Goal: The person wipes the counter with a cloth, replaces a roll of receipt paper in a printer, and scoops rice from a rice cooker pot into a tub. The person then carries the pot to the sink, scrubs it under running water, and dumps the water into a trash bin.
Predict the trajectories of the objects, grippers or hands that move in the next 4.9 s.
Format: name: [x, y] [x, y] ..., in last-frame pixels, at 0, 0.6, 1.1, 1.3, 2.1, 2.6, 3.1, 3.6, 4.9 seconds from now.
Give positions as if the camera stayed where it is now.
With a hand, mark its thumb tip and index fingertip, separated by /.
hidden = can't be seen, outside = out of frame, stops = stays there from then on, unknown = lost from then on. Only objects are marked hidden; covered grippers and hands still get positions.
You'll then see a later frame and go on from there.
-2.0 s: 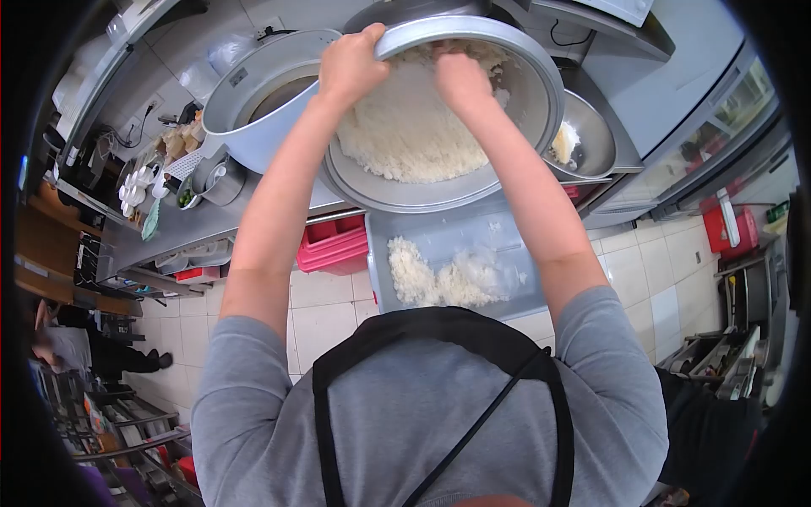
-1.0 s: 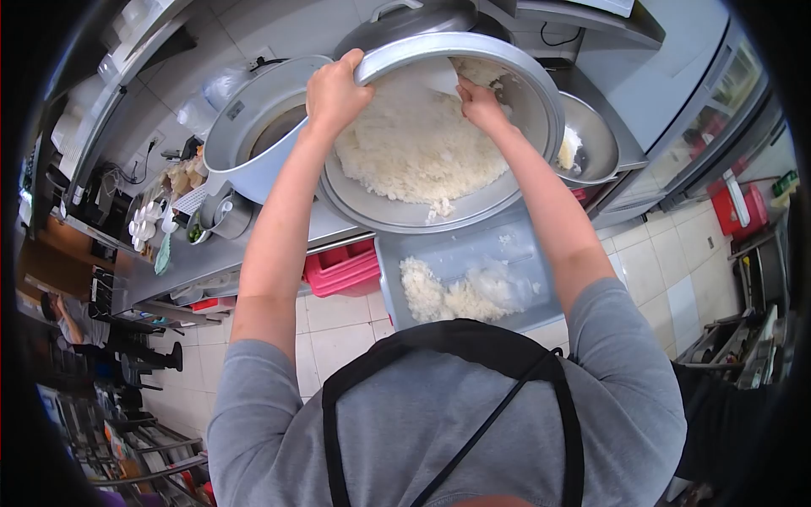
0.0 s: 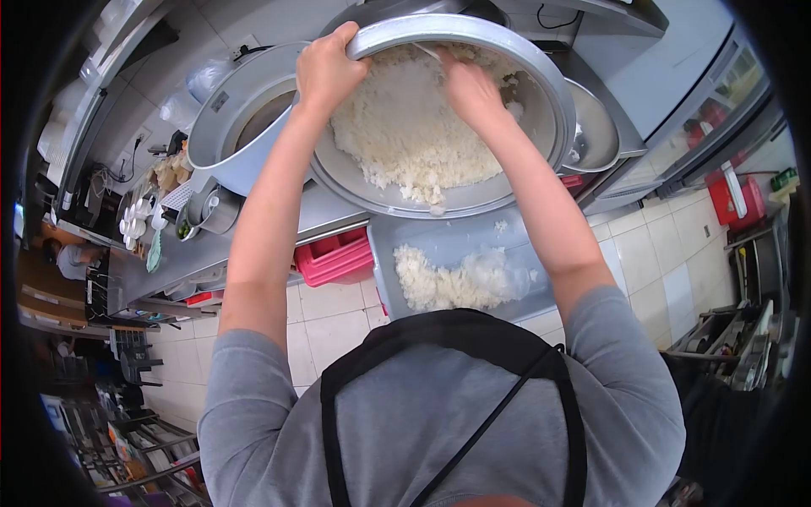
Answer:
white plastic rice paddle: [428, 53] [373, 86] [378, 111] [380, 120] [387, 157] [483, 47] [462, 42] hidden [518, 60]
left hand: [364, 56]/[353, 42] [353, 61]/[340, 48] [358, 66]/[342, 54] [361, 73]/[344, 62] [353, 70]/[337, 62] [349, 72]/[334, 65] [349, 74]/[334, 67] [352, 72]/[337, 64] [340, 64]/[334, 53]
right hand: [453, 78]/[441, 58] [397, 106]/[387, 82] [413, 124]/[405, 117] [371, 71]/[367, 56] [417, 172]/[405, 159] [499, 66]/[494, 47] [481, 62]/[474, 46] [457, 60]/[447, 43] [490, 79]/[487, 73]

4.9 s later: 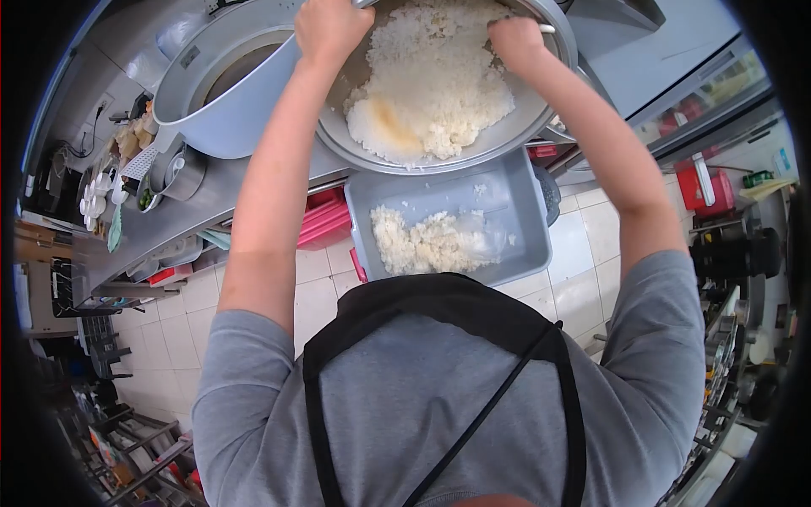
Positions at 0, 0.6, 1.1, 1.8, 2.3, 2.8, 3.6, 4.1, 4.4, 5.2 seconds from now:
large metal rice cooker pot: [446, 66] [440, 65] [442, 66] [437, 59] [441, 67] [442, 65] [451, 74] [449, 70] [448, 73] [429, 70]
white plastic rice paddle: [530, 28] [511, 44] [493, 59] [410, 62] [398, 122] [485, 53] [462, 96] [484, 65] [470, 86] [503, 80]
left hand: outside outside outside outside [357, 0]/outside [359, 1]/outside [364, 16]/[347, 8] [359, 12]/[351, 5] [359, 10]/[353, 3] [358, 14]/[357, 2]
right hand: [499, 41]/[496, 36] [470, 35]/[470, 32] [465, 71]/[464, 70] [388, 84]/[387, 81] [423, 130]/[417, 117] [470, 64]/[470, 64] [446, 106]/[446, 105] [468, 81]/[467, 77] [457, 98]/[458, 94] [486, 88]/[486, 83]

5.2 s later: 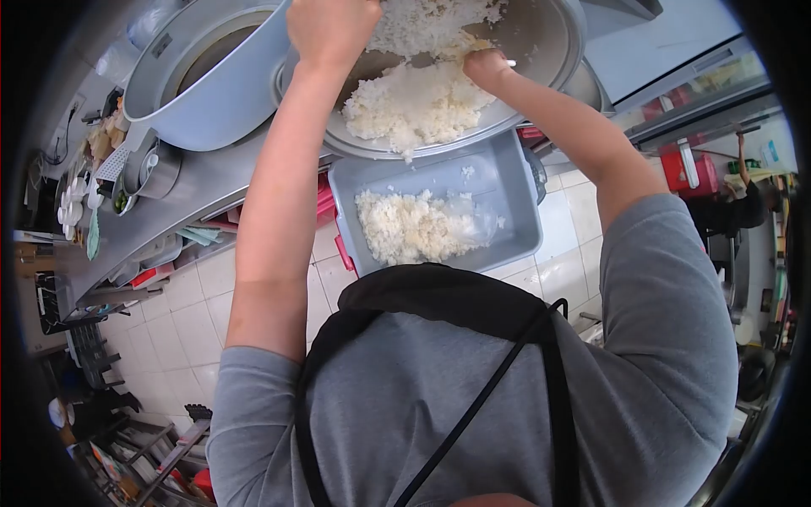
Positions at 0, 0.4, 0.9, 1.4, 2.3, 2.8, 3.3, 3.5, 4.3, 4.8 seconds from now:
large metal rice cooker pot: [437, 53] [458, 63] [461, 58] [465, 63] hidden hidden hidden [499, 84] [506, 57] [521, 57]
white plastic rice paddle: [499, 63] [510, 95] [512, 79] [491, 99] hidden hidden hidden [437, 125] [503, 210] [503, 210]
right hand: [482, 71]/[481, 65] [493, 92]/[494, 92] [492, 80]/[492, 81] [517, 100]/[515, 98] unknown

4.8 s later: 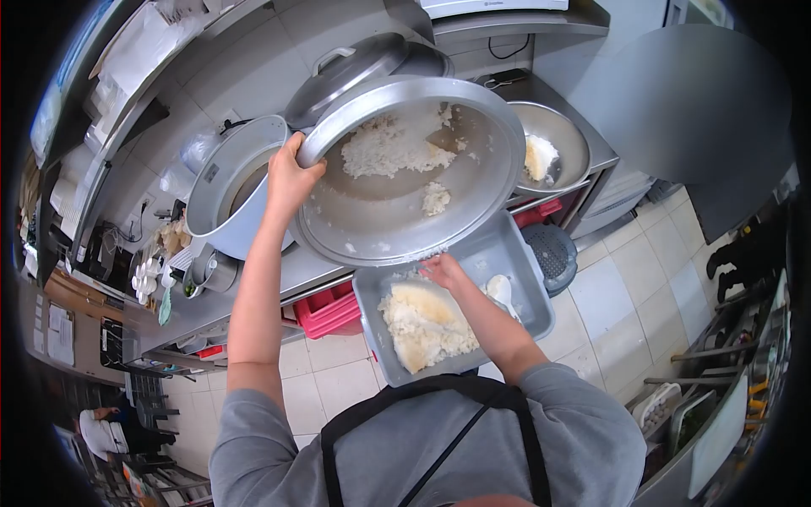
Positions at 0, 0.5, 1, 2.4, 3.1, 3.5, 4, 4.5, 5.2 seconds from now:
large metal rice cooker pot: [408, 170] [427, 277] [505, 338] [715, 235] [733, 213] [749, 210] [752, 205] [751, 168] [753, 138]
gray refrigerator door: [722, 178] [722, 178] [722, 178] [722, 178] [722, 178] [722, 178] [761, 123] [750, 105] [666, 45]
left hand: [320, 164]/[309, 150] [306, 244]/[311, 233] [423, 302]/[420, 280] [714, 197]/[714, 192] [737, 183]/[736, 182] [720, 183]/[717, 185] [748, 160]/[753, 156] [733, 151]/[730, 150] [730, 122]/[731, 128]
right hand: [430, 261]/[427, 252] [561, 331]/[567, 312] [640, 354]/[615, 350] [719, 356]/[713, 357] [737, 261]/[732, 259] [764, 223]/[762, 224] [762, 212]/[761, 213] [757, 171]/[755, 172] [766, 139]/[765, 139]

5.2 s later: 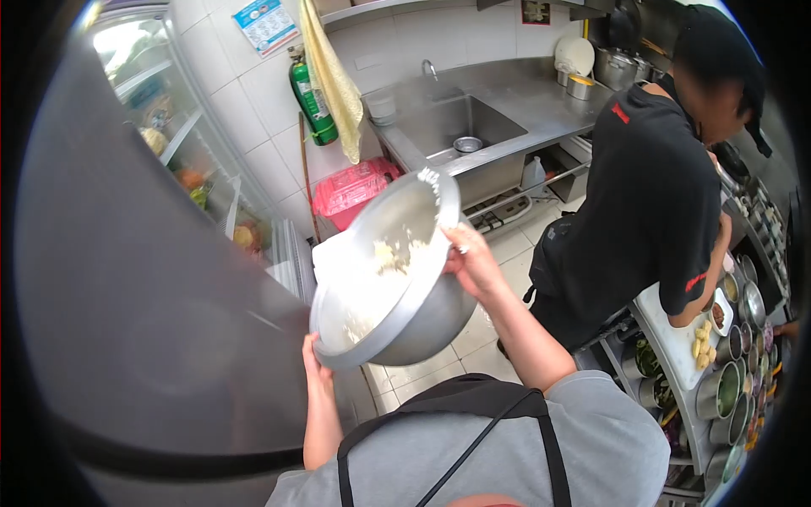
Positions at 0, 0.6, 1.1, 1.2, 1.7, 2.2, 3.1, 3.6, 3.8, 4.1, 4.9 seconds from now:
large metal rice cooker pot: [393, 270] [464, 137] [473, 105] [479, 101] [498, 91] [484, 91] [480, 91] [482, 97] [481, 91] stops
left hand: [315, 333]/[330, 324] [383, 154]/[392, 155] [422, 106]/[426, 108] [432, 99]/[435, 101] [467, 90]/[466, 93] [441, 75]/[425, 81] [436, 94]/[441, 102] [422, 118]/[415, 115] [438, 91]/[442, 97] stops
right hand: [446, 228]/[437, 229] [528, 116]/[525, 118] [523, 96]/[524, 98] [527, 100]/[530, 103] [540, 102]/[541, 105] [521, 91]/[521, 94] [514, 88]/[513, 85] [514, 87]/[515, 86] [510, 86]/[510, 86] [463, 90]/[460, 91] [446, 81]/[446, 78]

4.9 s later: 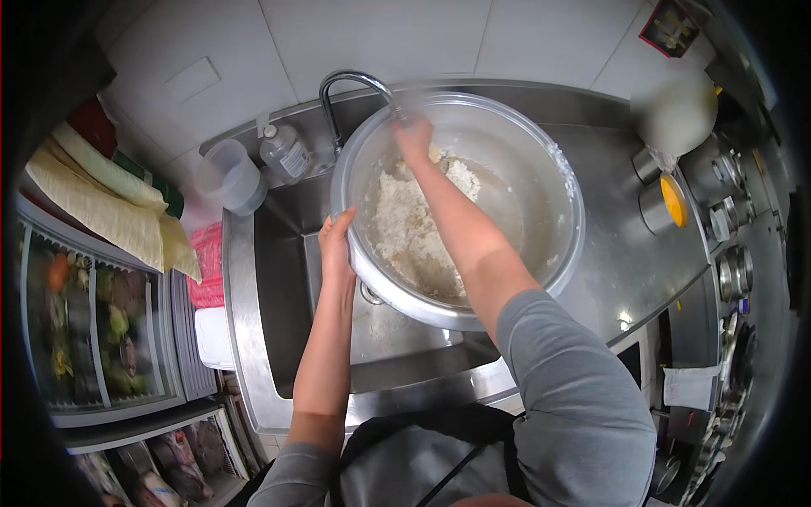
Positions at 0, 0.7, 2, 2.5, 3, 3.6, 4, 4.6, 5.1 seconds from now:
large metal rice cooker pot: [457, 209] [467, 222] [456, 214] [464, 204] [466, 206] [465, 220] [466, 210] [478, 194] [478, 207]
left hand: [351, 210]/[352, 210] [361, 216]/[361, 220] [347, 223]/[351, 223] [361, 209]/[363, 211] [360, 213]/[362, 216] [370, 236]/[372, 236] [373, 214]/[374, 212] [376, 170]/[376, 175] [247, 301]/[218, 294]
right hand: [397, 119]/[401, 107] [532, 129]/[543, 135] [427, 125]/[424, 115] [568, 218]/[567, 213] [517, 263]/[534, 256] [466, 163]/[470, 162] [402, 250]/[395, 245] [418, 150]/[423, 149] [374, 299]/[375, 299]

